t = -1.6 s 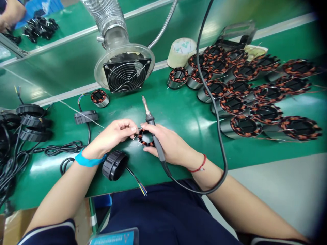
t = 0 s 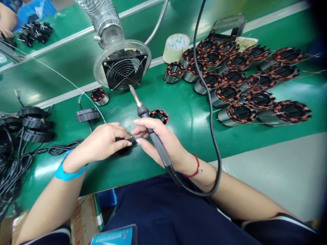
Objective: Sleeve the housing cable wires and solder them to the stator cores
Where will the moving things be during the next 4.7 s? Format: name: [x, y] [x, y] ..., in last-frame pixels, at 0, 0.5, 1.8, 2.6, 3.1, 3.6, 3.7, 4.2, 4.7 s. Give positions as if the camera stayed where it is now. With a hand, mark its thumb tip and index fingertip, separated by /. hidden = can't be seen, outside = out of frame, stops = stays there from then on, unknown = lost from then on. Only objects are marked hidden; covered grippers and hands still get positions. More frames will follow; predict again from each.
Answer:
soldering iron: [151, 131] [155, 127] [190, 126] [190, 133] [191, 133] [184, 122] [183, 115] [168, 112] [157, 114]
black round housing with cable: [122, 145] [117, 146] [126, 135] stops
thin silver solder wire: [64, 78] [55, 88] [81, 89] [92, 96] [93, 97] [92, 95] [91, 95] [86, 94] [80, 99]
left hand: [131, 141]/[131, 145] [124, 135]/[126, 137] [142, 115]/[142, 119] [142, 114]/[142, 118] [143, 114]/[142, 118] [142, 113]/[142, 117] [142, 113]/[142, 117] [142, 112]/[142, 117] [139, 112]/[139, 114]
right hand: [139, 140]/[132, 125] [140, 134]/[141, 117] [176, 126]/[177, 114] [173, 130]/[175, 121] [174, 131]/[176, 121] [168, 122]/[169, 106] [166, 114]/[162, 98] [153, 117]/[150, 98] [148, 116]/[141, 102]

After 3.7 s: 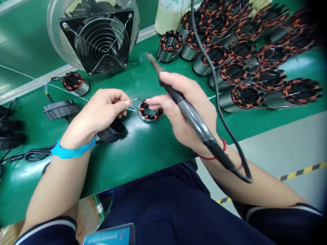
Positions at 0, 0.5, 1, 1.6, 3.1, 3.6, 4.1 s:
soldering iron: [183, 105] [162, 101] [148, 105] [156, 100] [188, 135] [186, 137] [182, 129]
copper-wound stator core: [150, 110] [148, 110] [143, 109] [147, 109] [150, 110] stops
thin silver solder wire: [49, 84] [39, 82] [30, 90] [29, 80] [55, 81] [58, 85] [59, 84]
left hand: [130, 104]/[130, 109] [130, 103]/[130, 110] [125, 104]/[125, 106] [129, 110]/[132, 112] [125, 108]/[124, 113] stops
right hand: [159, 105]/[154, 82] [144, 109]/[138, 83] [136, 108]/[126, 90] [138, 107]/[139, 81] [163, 130]/[167, 123] [163, 131]/[166, 124] [162, 127]/[164, 112]

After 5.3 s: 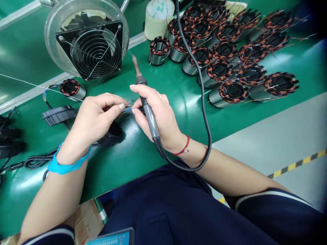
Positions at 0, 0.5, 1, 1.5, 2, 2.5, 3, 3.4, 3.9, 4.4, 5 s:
soldering iron: [147, 109] [154, 104] [155, 111] [167, 113] [191, 135] [190, 135] [180, 127] [163, 111] [159, 109] [146, 99] [148, 97]
black round housing with cable: [111, 134] [114, 134] [112, 134] [114, 133] [116, 135] [116, 135] [116, 135] [116, 137] [115, 136] [106, 134] [113, 128]
thin silver solder wire: [43, 87] [45, 83] [44, 93] [51, 95] [62, 95] [65, 97] [65, 98] [63, 98] [56, 98] [47, 93] [53, 85]
left hand: [125, 106]/[130, 108] [128, 114]/[133, 111] [123, 112]/[128, 115] [122, 113]/[125, 118] [123, 113]/[124, 118] [123, 112]/[125, 117] [124, 111]/[125, 117] [122, 112]/[125, 115] [123, 112]/[123, 108] [120, 110]/[116, 121] [133, 104]/[129, 109]
right hand: [135, 110]/[128, 90] [139, 107]/[132, 85] [142, 116]/[132, 95] [151, 111]/[145, 93] [167, 133]/[168, 123] [167, 133]/[168, 123] [164, 127]/[165, 112] [149, 115]/[139, 98] [145, 107]/[136, 93] [137, 104]/[125, 88] [137, 103]/[130, 83]

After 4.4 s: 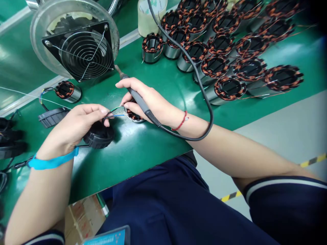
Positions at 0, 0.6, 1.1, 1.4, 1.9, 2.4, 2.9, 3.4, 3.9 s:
soldering iron: [138, 99] [140, 97] [140, 101] [140, 101] [141, 112] [144, 109] [140, 104] [151, 101] [155, 105]
copper-wound stator core: [135, 112] [137, 114] [135, 112] [134, 114] [134, 112] [133, 110] [131, 108] [115, 114] [86, 109]
black round housing with cable: [99, 135] [105, 129] [105, 129] [106, 129] [105, 124] [107, 125] [109, 125] [83, 131] [70, 125]
thin silver solder wire: [38, 98] [41, 91] [31, 89] [32, 90] [30, 88] [33, 88] [28, 88] outside outside
left hand: [112, 111]/[109, 122] [125, 105]/[121, 110] [114, 113]/[110, 111] [121, 109]/[119, 110] [111, 117]/[113, 112] [126, 115]/[129, 116] [115, 113]/[117, 118] [91, 109]/[95, 112] [81, 103]/[72, 98]
right hand: [129, 105]/[117, 89] [129, 104]/[121, 84] [133, 107]/[123, 88] [132, 107]/[122, 89] [136, 115]/[123, 99] [139, 113]/[126, 97] [136, 113]/[124, 91] [139, 111]/[132, 89] [140, 109]/[137, 92]

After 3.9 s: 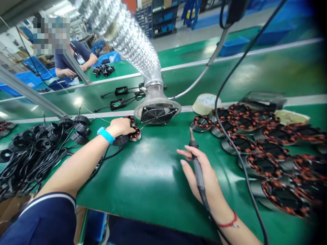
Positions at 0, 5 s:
left hand: [136, 130]/[131, 124] [56, 127]/[58, 131]

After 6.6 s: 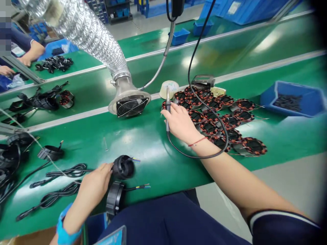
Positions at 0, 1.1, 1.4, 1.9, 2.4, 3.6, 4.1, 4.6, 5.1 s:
soldering iron: [168, 112] [157, 143] [155, 144] [155, 143] [155, 144] [161, 148] [159, 143] [161, 146] [179, 155]
copper-wound stator core: [168, 108] [149, 145] [148, 145] [148, 144] [148, 144] [152, 141] stops
black round housing with cable: [123, 167] [128, 173] [128, 173] [128, 173] [128, 173] [131, 165] [131, 169] [131, 167] [128, 159]
thin silver solder wire: [41, 146] [66, 121] [66, 121] [66, 121] [66, 121] [78, 120] [84, 118] [75, 125] [82, 128]
left hand: [108, 171]/[113, 166] [137, 144]/[135, 151] [144, 138]/[141, 143] [144, 146]/[140, 150] [142, 154]/[138, 158] [139, 154]/[140, 155] [140, 146]/[136, 150] [145, 149]/[142, 153] [141, 139]/[141, 142]
right hand: [167, 118]/[163, 113] [149, 153]/[146, 136] [145, 154]/[145, 136] [145, 153]/[145, 137] [144, 153]/[144, 136] [147, 149]/[147, 134] [144, 148]/[148, 130] [148, 146]/[150, 132] [166, 152]/[169, 145]

